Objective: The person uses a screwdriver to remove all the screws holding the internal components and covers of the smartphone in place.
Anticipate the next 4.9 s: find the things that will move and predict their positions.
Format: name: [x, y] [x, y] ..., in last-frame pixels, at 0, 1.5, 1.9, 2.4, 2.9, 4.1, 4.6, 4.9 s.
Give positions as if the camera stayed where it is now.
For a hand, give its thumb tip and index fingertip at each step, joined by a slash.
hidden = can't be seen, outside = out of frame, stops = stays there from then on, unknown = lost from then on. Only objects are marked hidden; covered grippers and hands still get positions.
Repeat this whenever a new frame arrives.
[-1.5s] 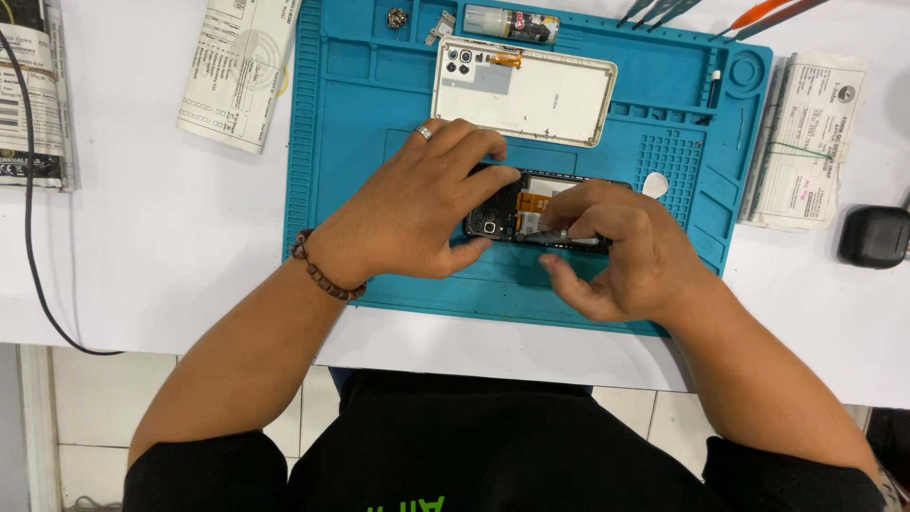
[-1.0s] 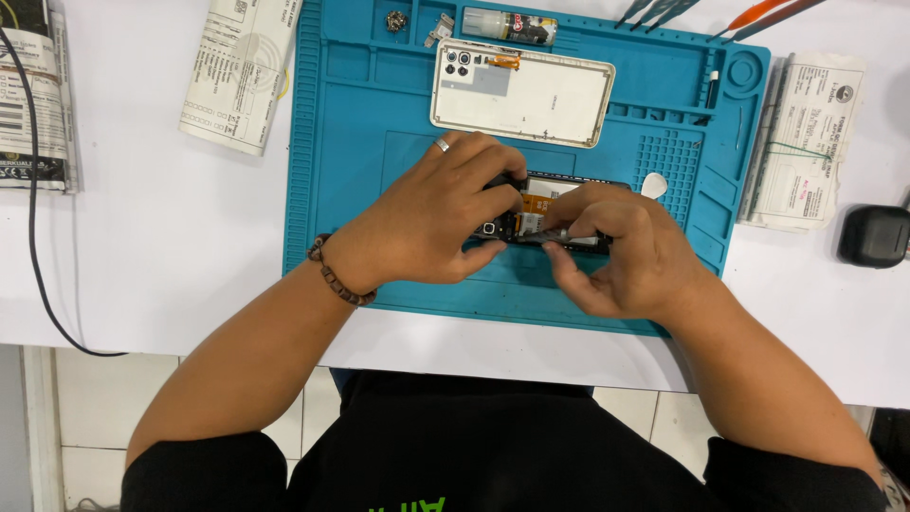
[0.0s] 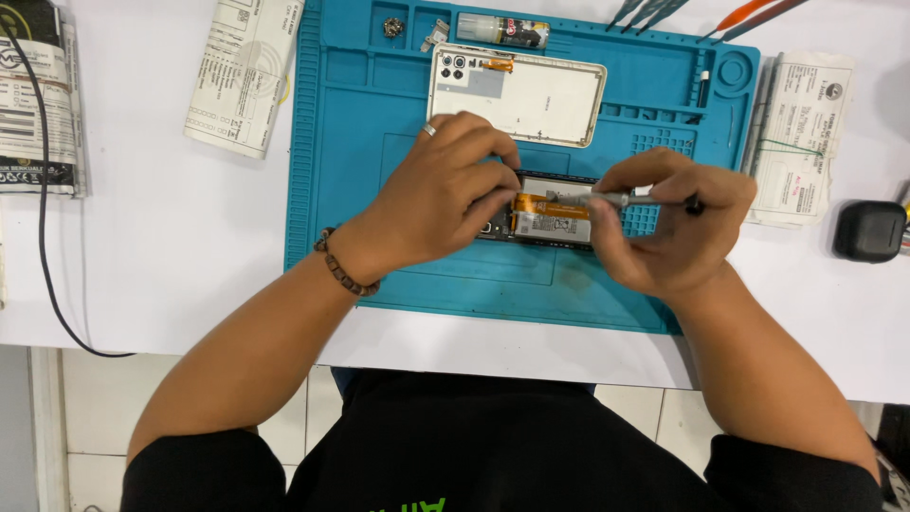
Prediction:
gray precision screwdriver with black cap: [626, 201] [532, 150] [528, 158] [518, 165] [506, 166] [512, 156] [525, 153] [511, 153]
left hand: [515, 195]/[514, 187] [480, 250]/[490, 145] [478, 250]/[483, 146] [479, 249]/[470, 168] [479, 252]/[474, 169] [476, 240]/[474, 168] [473, 238]/[468, 169] [472, 241]/[465, 168]
right hand: [594, 204]/[667, 194] [516, 155]/[552, 135] [506, 162]/[544, 147] [497, 172]/[533, 177] [501, 175]/[516, 159] [493, 158]/[514, 145] [494, 160]/[534, 141] [495, 154]/[518, 137]

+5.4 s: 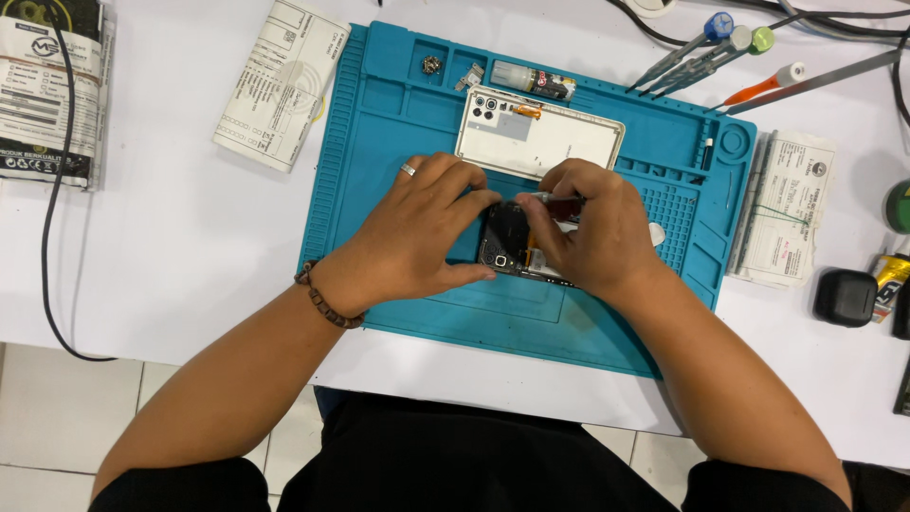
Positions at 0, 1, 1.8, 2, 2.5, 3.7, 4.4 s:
gray precision screwdriver with black cap: [545, 198] [539, 203] [547, 196] [549, 198] [662, 202] [550, 225] [530, 243]
left hand: [490, 274]/[488, 203] [491, 276]/[488, 205] [488, 218]/[491, 204] [492, 215]/[492, 205] [512, 194]/[506, 193] [482, 279]/[504, 210] [482, 279]/[507, 210]
right hand: [527, 196]/[560, 192] [514, 212]/[558, 197] [531, 190]/[564, 181] [534, 194]/[566, 185] [638, 199]/[712, 194] [536, 226]/[565, 209] [511, 238]/[528, 238]

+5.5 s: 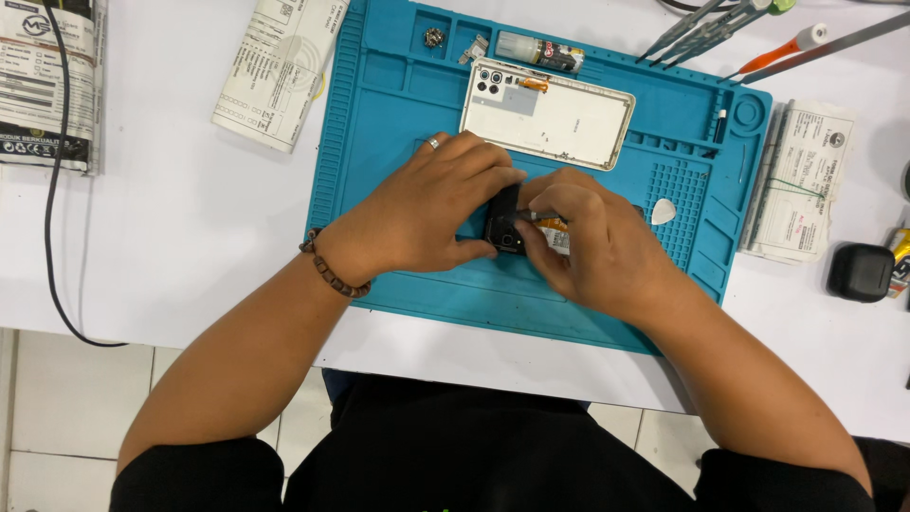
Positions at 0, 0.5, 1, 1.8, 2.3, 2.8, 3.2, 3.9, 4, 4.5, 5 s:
gray precision screwdriver with black cap: [537, 215] [544, 222] [545, 216] [541, 217] [543, 216] [547, 213] [547, 215] [552, 208] [555, 208] [628, 213] [640, 197]
left hand: [491, 257]/[513, 186] [491, 256]/[517, 186] [495, 258]/[519, 186] [492, 258]/[517, 185] [494, 258]/[518, 185] [493, 259]/[516, 186] [492, 258]/[518, 186] [500, 254]/[514, 195] [499, 240]/[503, 201] [512, 187]/[485, 190] [544, 145]/[537, 142]
right hand: [525, 220]/[533, 204] [519, 226]/[547, 221] [523, 225]/[536, 207] [528, 215]/[547, 216] [516, 220]/[541, 204] [525, 227]/[539, 204] [529, 218]/[538, 208] [537, 213]/[555, 199] [542, 212]/[561, 197] [619, 210]/[657, 206] [627, 201]/[679, 189]

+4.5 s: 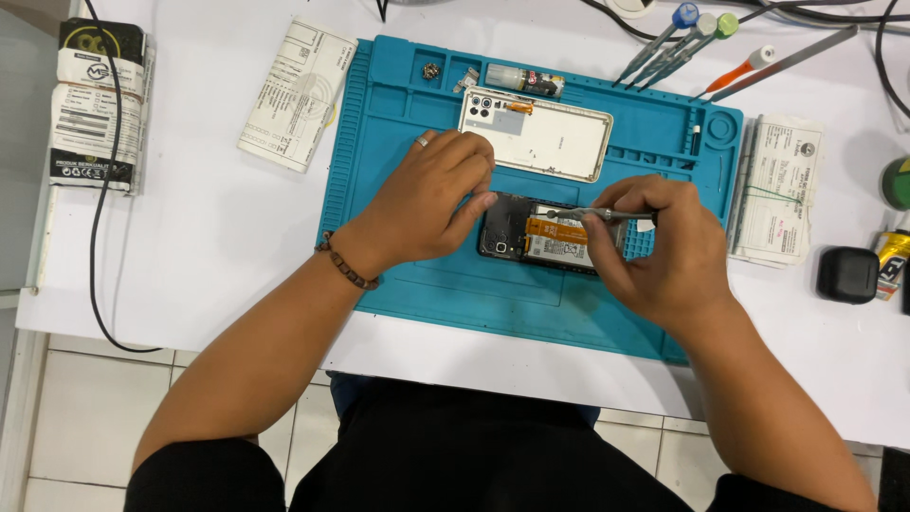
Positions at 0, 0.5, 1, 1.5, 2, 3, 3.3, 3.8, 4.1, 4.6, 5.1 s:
gray precision screwdriver with black cap: [603, 213] [616, 200] [563, 240] [537, 241] [508, 250] stops
left hand: [499, 195]/[475, 199] [530, 159]/[524, 157] [489, 282]/[519, 202] [484, 268]/[511, 201] stops
right hand: [596, 211]/[626, 204] [605, 206]/[650, 191] [545, 246]/[577, 228] [523, 246]/[552, 228] [488, 254]/[522, 260] [495, 252]/[517, 249] [501, 259]/[516, 235] [510, 253]/[515, 252] [484, 266]/[526, 246] [498, 272]/[509, 248] [513, 249]/[521, 242]

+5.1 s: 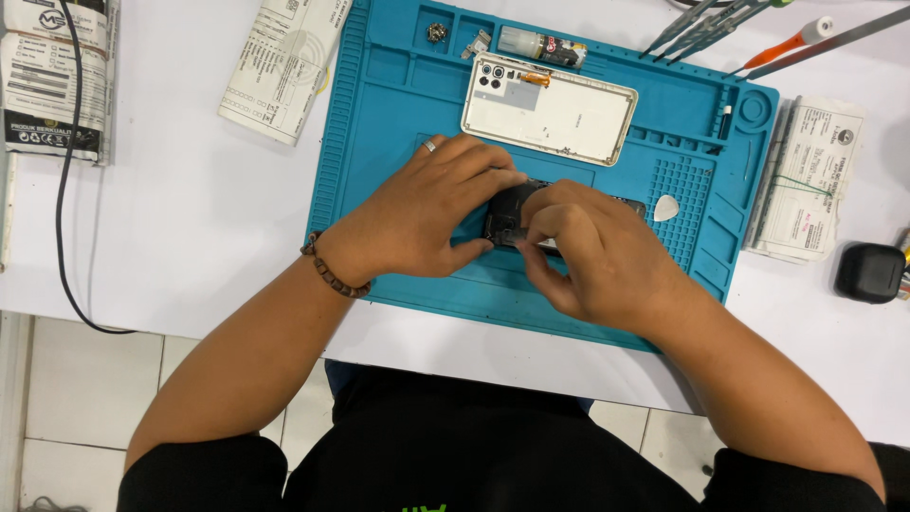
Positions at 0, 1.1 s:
gray precision screwdriver with black cap: [522, 235] [547, 245]
right hand: [525, 239]/[536, 234] [526, 253]/[565, 243]

